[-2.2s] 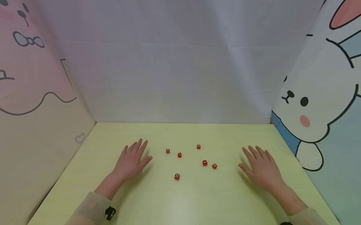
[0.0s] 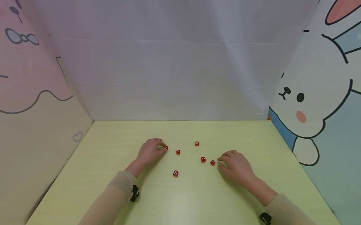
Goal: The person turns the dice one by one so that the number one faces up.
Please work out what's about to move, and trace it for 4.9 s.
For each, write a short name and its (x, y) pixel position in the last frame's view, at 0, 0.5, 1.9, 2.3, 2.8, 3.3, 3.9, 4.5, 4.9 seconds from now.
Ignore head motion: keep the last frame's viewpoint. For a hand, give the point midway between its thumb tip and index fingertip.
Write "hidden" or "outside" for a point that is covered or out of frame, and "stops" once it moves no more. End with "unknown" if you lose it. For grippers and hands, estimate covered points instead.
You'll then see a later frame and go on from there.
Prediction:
red die with white pips: (213, 162) (213, 162) (213, 162) (215, 161) (215, 161) (220, 157) stops

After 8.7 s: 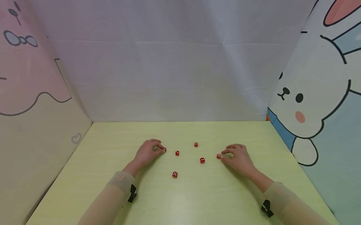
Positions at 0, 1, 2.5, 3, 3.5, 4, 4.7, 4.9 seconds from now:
red die with white pips: (219, 156) (219, 156) (219, 153) (218, 148) (215, 152) (215, 155) stops
right hand: (221, 156) (220, 156) (219, 154) (219, 149) (217, 152) (216, 155) stops

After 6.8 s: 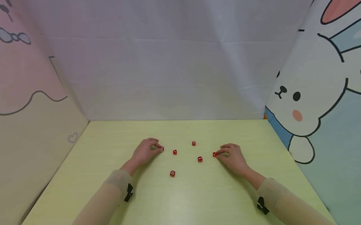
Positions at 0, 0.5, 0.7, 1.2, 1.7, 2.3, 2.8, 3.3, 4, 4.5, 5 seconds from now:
red die with white pips: (214, 154) (214, 155) (215, 155) (215, 155) (215, 155) (215, 155) (215, 154) (214, 154) (215, 152) (215, 143) (212, 149)
right hand: (216, 156) (216, 156) (216, 156) (218, 155) (218, 153) (216, 154) (215, 154) (215, 155) (215, 153) (216, 144) (213, 150)

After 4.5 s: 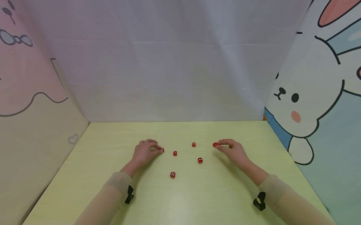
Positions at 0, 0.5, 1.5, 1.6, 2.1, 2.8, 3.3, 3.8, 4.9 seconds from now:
red die with white pips: (215, 145) (212, 151) (212, 156) (212, 156) (213, 156) (213, 157) (214, 157) (213, 157) (209, 145)
right hand: (216, 145) (213, 151) (213, 157) (213, 157) (215, 158) (216, 156) (214, 157) (214, 158) (209, 146)

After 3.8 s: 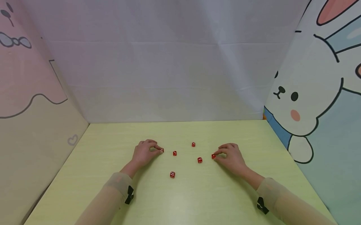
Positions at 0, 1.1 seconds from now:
red die with white pips: (213, 156) (209, 145)
right hand: (213, 157) (208, 145)

